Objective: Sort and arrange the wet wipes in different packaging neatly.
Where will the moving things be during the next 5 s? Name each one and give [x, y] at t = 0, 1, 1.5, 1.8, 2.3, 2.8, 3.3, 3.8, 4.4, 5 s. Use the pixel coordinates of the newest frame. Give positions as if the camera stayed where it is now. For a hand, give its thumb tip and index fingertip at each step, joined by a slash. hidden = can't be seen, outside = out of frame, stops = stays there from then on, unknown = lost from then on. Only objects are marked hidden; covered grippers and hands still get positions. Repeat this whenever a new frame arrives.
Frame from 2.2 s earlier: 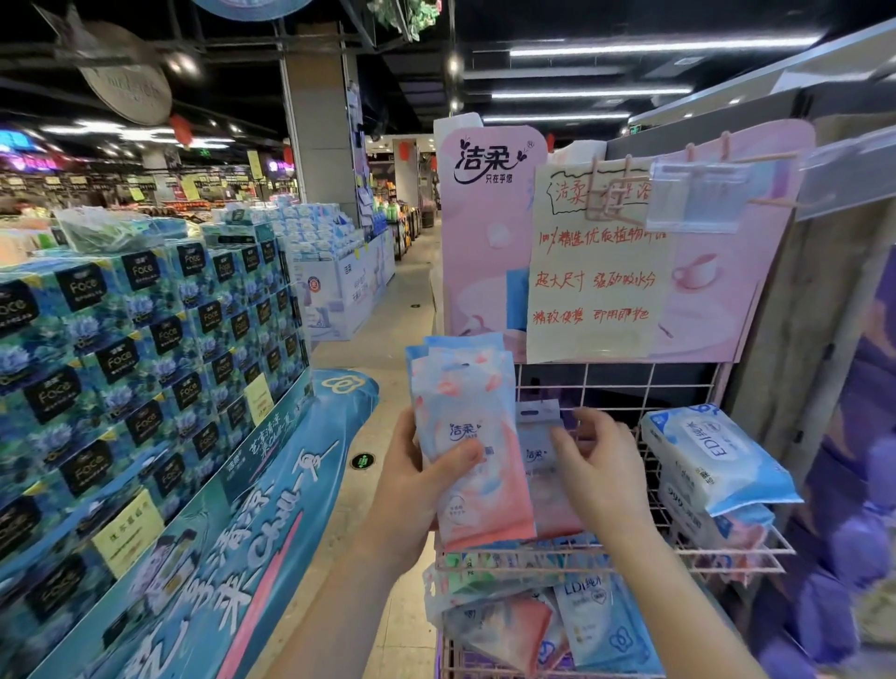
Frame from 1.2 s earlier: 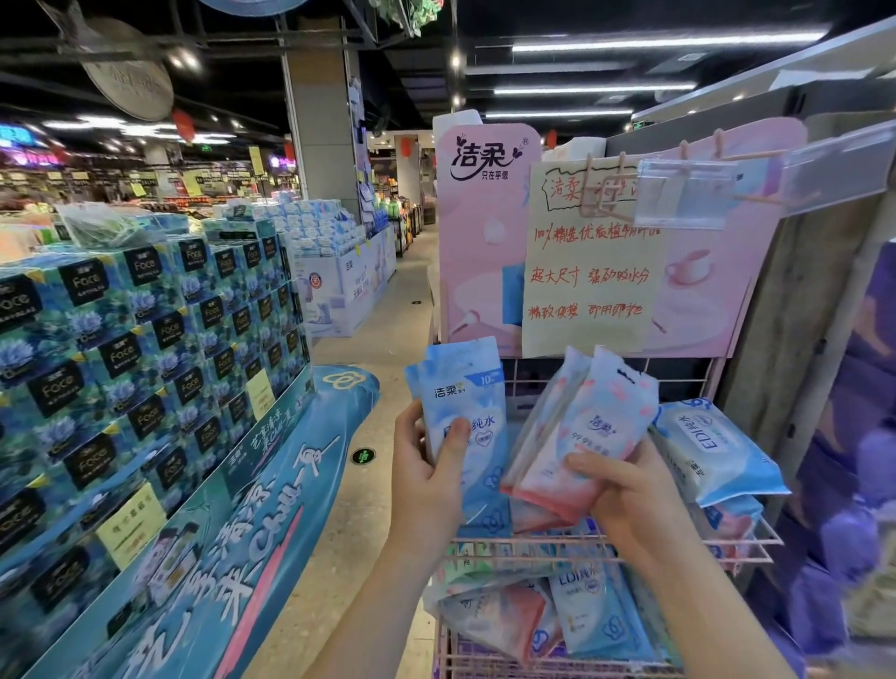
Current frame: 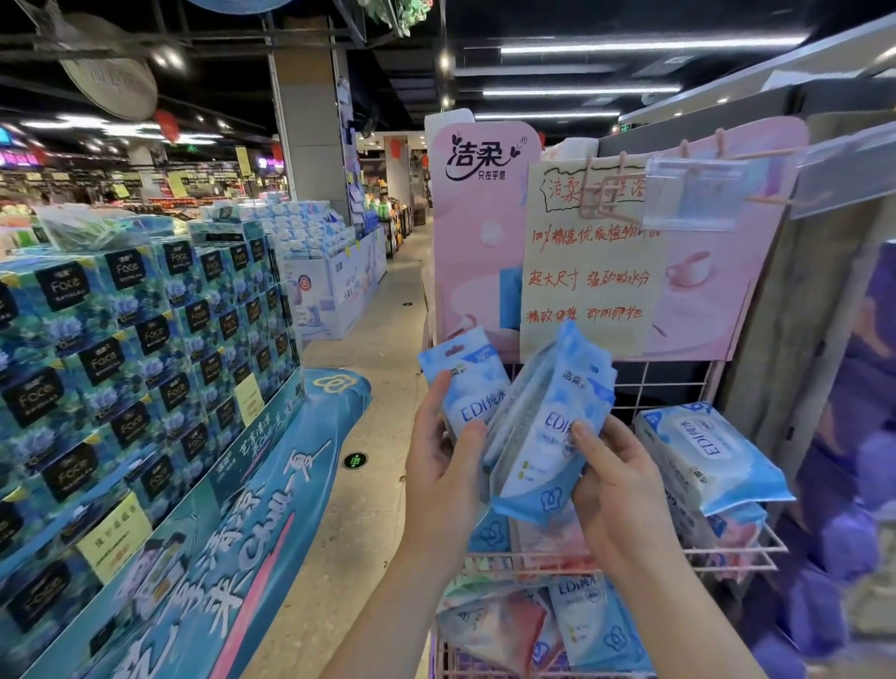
bunch of blue EDI wet wipe packs: [539, 427] [619, 403] [629, 445] [616, 458] [626, 487] stops
green wet wipe pack: hidden [688, 616] [688, 616] [688, 616] [688, 616] [682, 612] [676, 609] [617, 675] outside outside
green wet wipe pack: [476, 585] [476, 585] [476, 585] [476, 585] [476, 585] [476, 585] [476, 585] [476, 585] [488, 569] [513, 607]
left hand: [485, 420]/[459, 376] [611, 423]/[582, 364] [626, 464]/[583, 403] [618, 461]/[562, 414] [615, 471]/[586, 422] [657, 604]/[650, 595] [676, 674]/[667, 653] [616, 669]/[593, 641] outside outside
right hand: [574, 427]/[568, 409] [661, 422]/[629, 367] [659, 459]/[632, 389] [635, 431]/[643, 385] [662, 447]/[662, 407] [691, 633]/[676, 625] [685, 631]/[708, 635] outside [525, 564]/[526, 590] [528, 627]/[521, 636]

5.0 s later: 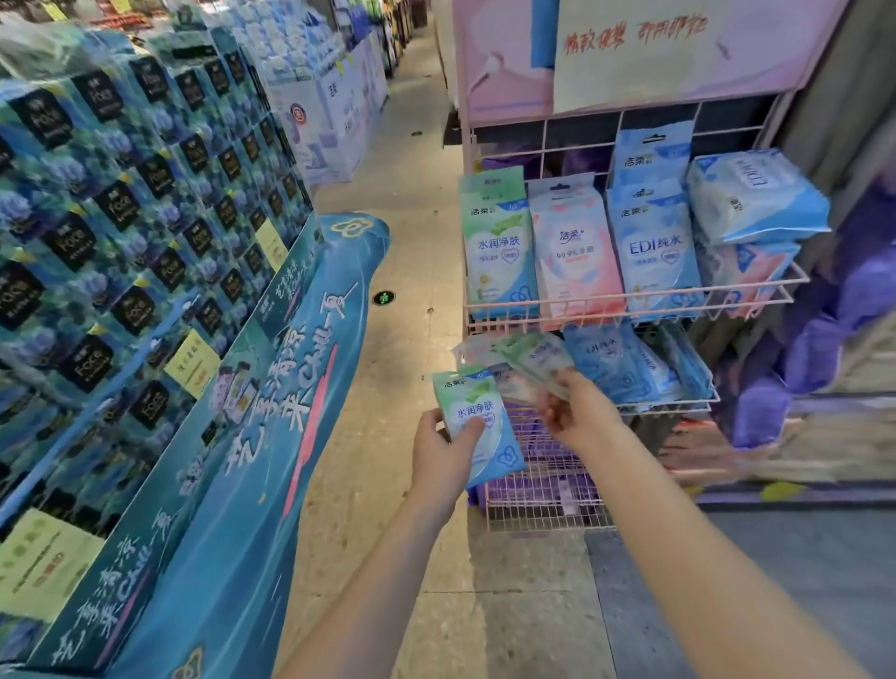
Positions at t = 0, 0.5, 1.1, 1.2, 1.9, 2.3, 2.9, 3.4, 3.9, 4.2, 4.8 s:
green wet wipe pack: [479, 426] [504, 452] [557, 402] [556, 390] [512, 197] [505, 252] [505, 252] [505, 252] [505, 252] [505, 252] hidden
green wet wipe pack: [539, 363] [538, 422] [564, 404] [564, 393] [522, 205] [508, 260] [508, 260] [508, 260] [508, 260] [508, 260] hidden
green wet wipe pack: [686, 360] [686, 360] [686, 360] [686, 360] [686, 360] [686, 360] [683, 358] [600, 387] [576, 331] [593, 264] [512, 241]
left hand: [478, 414]/[462, 412] [495, 404]/[498, 410] [557, 410]/[538, 387] [555, 396]/[539, 373] [507, 206]/[481, 188] [507, 260]/[441, 240] [622, 418]/[625, 412] [598, 406]/[598, 392] [541, 355]/[543, 328] [559, 294]/[571, 294] [489, 263]/[476, 275]
right hand: [551, 375]/[545, 383] [527, 464]/[530, 464] [595, 416]/[579, 418] [588, 411]/[576, 403] [534, 232]/[545, 209] [556, 265]/[567, 243] [695, 385]/[709, 384] [611, 470]/[609, 435] [576, 351]/[593, 316] [567, 274]/[554, 266] [520, 254]/[522, 234]

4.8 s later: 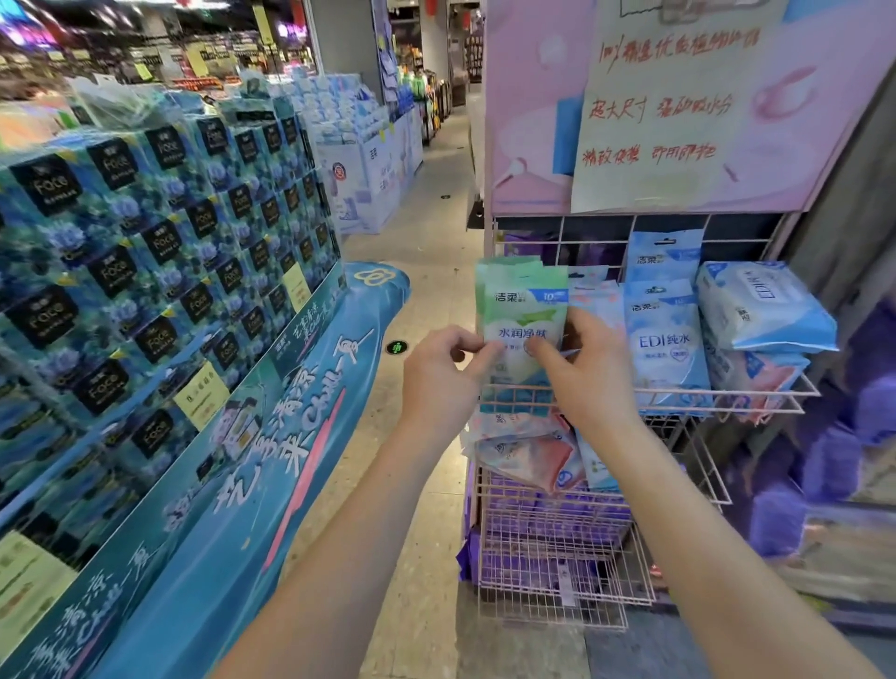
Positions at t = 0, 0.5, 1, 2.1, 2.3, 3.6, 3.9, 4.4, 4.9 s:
green wet wipe pack: [524, 333] [551, 336] stops
bunch of pink wet wipe packs: [521, 451] [521, 451] [518, 441] [507, 440] [527, 450] [641, 279] [602, 323] [603, 316] [608, 301]
left hand: [501, 343]/[488, 353] [494, 364]/[463, 394] [502, 459]/[508, 479] [513, 468]/[518, 473] [522, 469]/[516, 479] [604, 326]/[573, 284] [588, 335]/[563, 315] [585, 336]/[566, 303] [585, 338]/[575, 288]
right hand: [532, 338]/[535, 319] [580, 400]/[588, 393] [543, 445]/[563, 442] [528, 474]/[529, 458] [530, 484]/[542, 454] [636, 317]/[648, 286] [605, 338]/[610, 323] [610, 332]/[614, 310] [614, 322]/[622, 303]

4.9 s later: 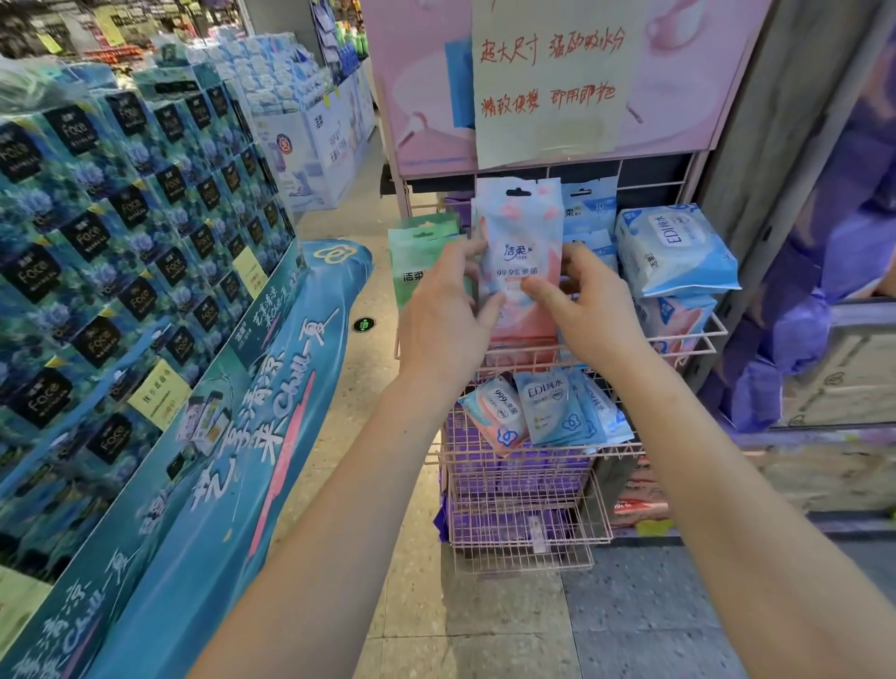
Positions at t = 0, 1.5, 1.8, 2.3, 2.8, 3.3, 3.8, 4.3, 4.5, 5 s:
bunch of pink wet wipe packs: [519, 259] [533, 302] [517, 307] [522, 312] [556, 318] stops
bunch of blue EDI wet wipe packs: [556, 407] [556, 407] [556, 407] [556, 407] [559, 400] [561, 401] [603, 453] [653, 365] [680, 241] [594, 245]
left hand: [501, 299]/[485, 248] [503, 287]/[476, 283] [489, 296]/[477, 314] [494, 305]/[472, 318] [547, 424]/[531, 462] [536, 416]/[531, 411] [606, 475]/[560, 425] [635, 402]/[602, 352] [648, 294]/[598, 243] [587, 231]/[545, 234]
right hand: [528, 280]/[537, 260] [549, 306]/[564, 268] [533, 302]/[549, 306] [546, 317]/[558, 296] [569, 416]/[611, 413] [565, 410]/[586, 404] [610, 488]/[595, 456] [649, 408]/[652, 373] [673, 293]/[691, 236] [616, 241]/[611, 223]

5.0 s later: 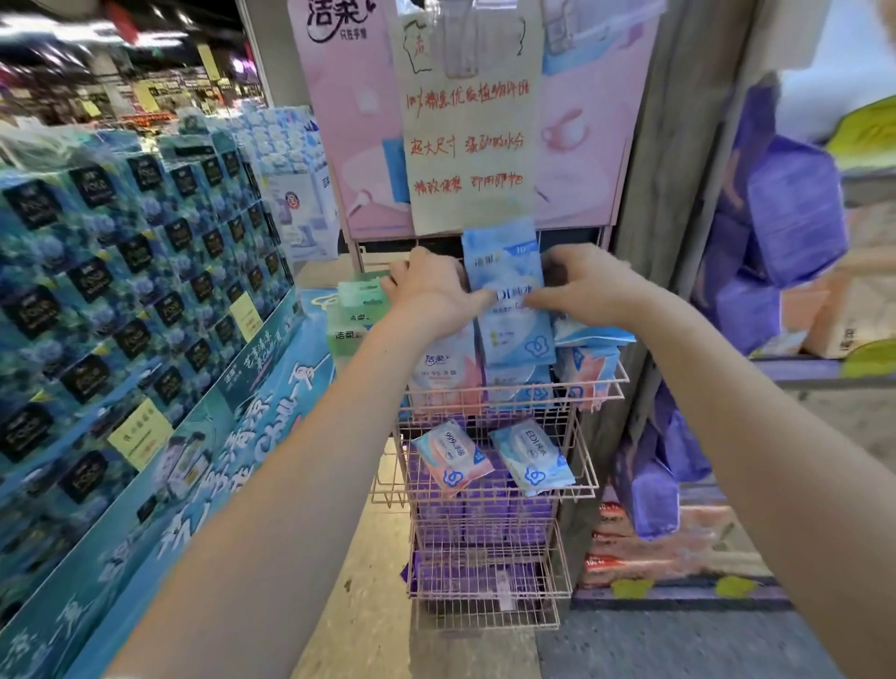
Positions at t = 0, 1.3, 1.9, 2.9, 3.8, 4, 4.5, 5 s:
bunch of blue EDI wet wipe packs: [508, 301] [517, 339] stops
small blue EDI wipe packet: [532, 456] [532, 456] [532, 456] [532, 456] [488, 430] [431, 460] [393, 457] [380, 450]
small pink and blue wipe packet: [452, 456] [452, 456] [452, 456] [452, 456] [439, 432] [401, 416] [357, 419] [371, 446]
left hand: [501, 289]/[471, 291] [516, 297]/[486, 270] [513, 296]/[478, 301] [499, 484]/[499, 476] [443, 430]/[423, 421] [436, 449]/[422, 436] [395, 450]/[382, 437] [384, 448]/[371, 423]
right hand: [518, 298]/[524, 283] [522, 296]/[531, 270] [522, 299]/[526, 301] [565, 465]/[558, 448] [489, 458]/[502, 432] [450, 504]/[441, 441] [429, 472]/[444, 432] [430, 447]/[432, 431]

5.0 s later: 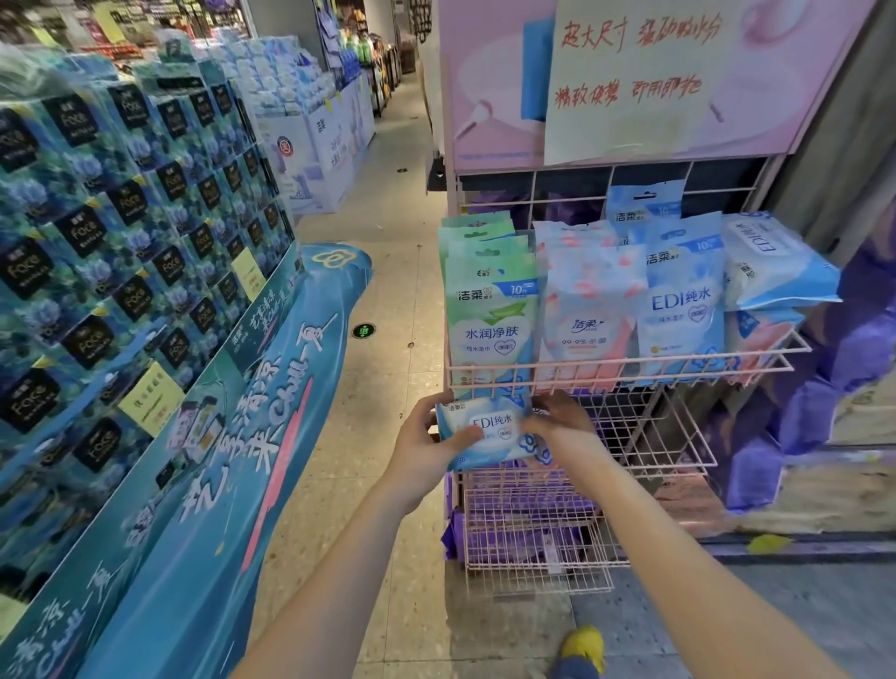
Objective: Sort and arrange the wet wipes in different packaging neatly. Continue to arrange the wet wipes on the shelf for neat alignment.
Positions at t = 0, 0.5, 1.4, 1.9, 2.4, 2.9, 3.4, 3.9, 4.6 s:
small blue EDI wipe packet: [483, 430] [488, 420] [527, 428] [529, 428] [526, 423] [513, 413] [515, 415] [512, 417] [522, 419]
small pink and blue wipe packet: [529, 437] [551, 422] [584, 432] [592, 422] [588, 427] [585, 420] [584, 416] [610, 416] [619, 417]
left hand: [481, 426]/[457, 396] [482, 417]/[461, 388] [506, 420]/[486, 421] [540, 464]/[479, 417] [538, 440]/[471, 426] [517, 443]/[489, 431] [523, 435]/[470, 404] [523, 436]/[475, 407] [517, 446]/[490, 401]
right hand: [522, 422]/[522, 404] [531, 453]/[557, 399] [596, 450]/[579, 392] [569, 449]/[627, 407] [604, 457]/[587, 405] [548, 433]/[607, 408] [553, 441]/[601, 401] [588, 444]/[630, 410] [595, 441]/[645, 409]

